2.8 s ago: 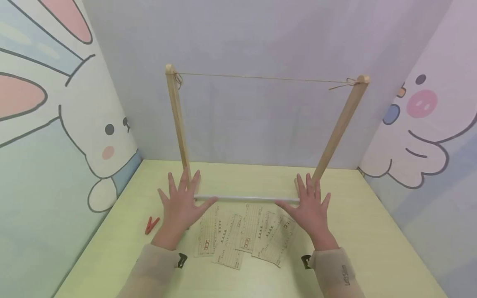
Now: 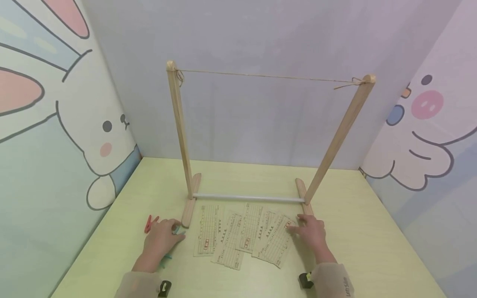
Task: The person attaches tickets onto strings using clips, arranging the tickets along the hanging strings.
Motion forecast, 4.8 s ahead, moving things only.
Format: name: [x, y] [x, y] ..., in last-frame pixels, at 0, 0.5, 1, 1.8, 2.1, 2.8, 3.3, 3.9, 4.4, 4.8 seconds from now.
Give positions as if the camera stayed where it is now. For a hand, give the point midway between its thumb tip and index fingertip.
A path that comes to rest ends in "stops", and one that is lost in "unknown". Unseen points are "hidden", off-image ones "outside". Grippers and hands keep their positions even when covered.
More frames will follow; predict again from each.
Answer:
yellow paper ticket: [278, 241] [277, 242] [278, 242] [287, 238] [290, 227] [294, 206] [303, 193] [314, 169] [325, 149] [331, 131]
blue plastic clip: [178, 231] [178, 228] [178, 228] [179, 224] [178, 220] [179, 209] [186, 192] [215, 166] [244, 138] [277, 106]
left hand: [179, 234] [178, 231] [176, 229] [176, 223] [175, 219] [175, 202] [181, 187] [210, 161] [242, 132] [278, 99]
right hand: [296, 225] [293, 227] [293, 230] [300, 222] [304, 215] [306, 196] [317, 177] [331, 150] [343, 124] [353, 103]

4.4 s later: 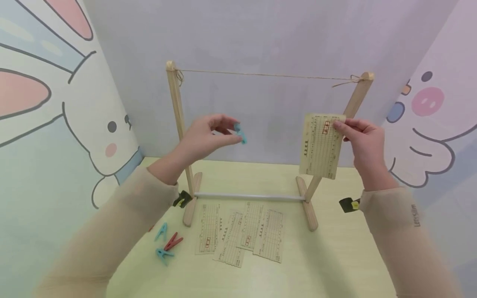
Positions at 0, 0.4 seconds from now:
yellow paper ticket: [322, 146] [328, 127]
blue plastic clip: [241, 134] [273, 103]
left hand: [241, 130] [275, 97]
right hand: [341, 121] [350, 100]

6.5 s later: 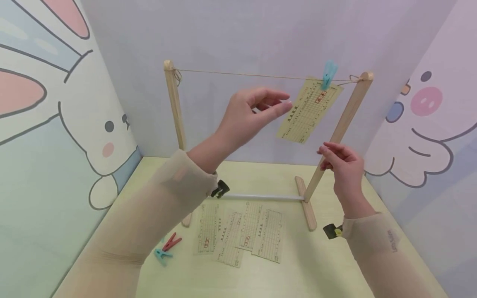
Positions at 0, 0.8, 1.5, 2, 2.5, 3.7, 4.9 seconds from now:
left hand: [291, 102] [249, 132] [230, 151] [215, 165] [196, 174] [180, 211] [176, 230]
right hand: [325, 146] [316, 175] [307, 192] [301, 202] [294, 211] [293, 222] [291, 226]

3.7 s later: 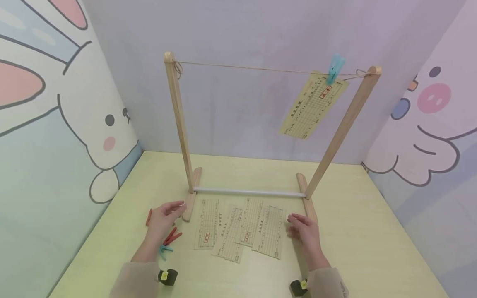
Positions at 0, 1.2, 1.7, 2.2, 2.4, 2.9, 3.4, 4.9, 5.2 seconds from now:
yellow paper ticket: [268, 231] [268, 231] [268, 231] [268, 231] [268, 231] [269, 231] [270, 232] [280, 235] [280, 234]
red plastic clip: [172, 237] [172, 237] [172, 237] [172, 237] [172, 237] [173, 232] [173, 230] [183, 227] [185, 227]
left hand: [181, 205] [177, 225] [178, 230] [180, 229] [178, 228] [177, 230] [176, 232] [180, 220] [182, 219]
right hand: [293, 218] [292, 222] [289, 222] [282, 226] [282, 226] [283, 228] [283, 228] [291, 231] [290, 233]

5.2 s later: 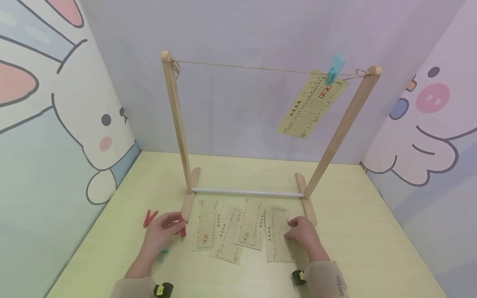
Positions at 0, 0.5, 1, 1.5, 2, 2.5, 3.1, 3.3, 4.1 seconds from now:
yellow paper ticket: [279, 235] [279, 236] [280, 236] [280, 227] [280, 216] [276, 205] [281, 186] [283, 180] [287, 163]
red plastic clip: [183, 228] [184, 228] [185, 227] [186, 222] [186, 214] [195, 199] [206, 175] [211, 169] [220, 141]
left hand: [180, 221] [182, 221] [183, 220] [182, 216] [183, 213] [190, 195] [200, 171] [205, 164] [216, 134]
right hand: [289, 234] [290, 234] [290, 232] [292, 227] [295, 214] [291, 201] [297, 184] [298, 179] [303, 160]

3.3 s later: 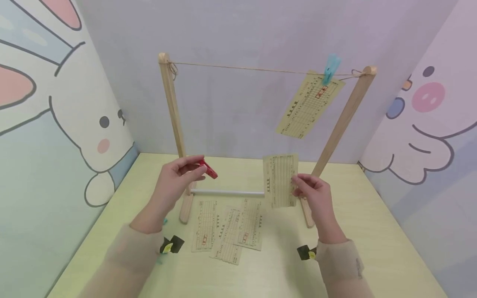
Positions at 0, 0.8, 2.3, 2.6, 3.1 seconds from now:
yellow paper ticket: [281, 180] [284, 163] [286, 119] [285, 116] [284, 113]
red plastic clip: [209, 170] [217, 142] [261, 65] [272, 57] [281, 56]
left hand: [203, 165] [213, 135] [253, 49] [269, 41] [283, 36]
right hand: [296, 179] [301, 160] [304, 115] [302, 112] [300, 108]

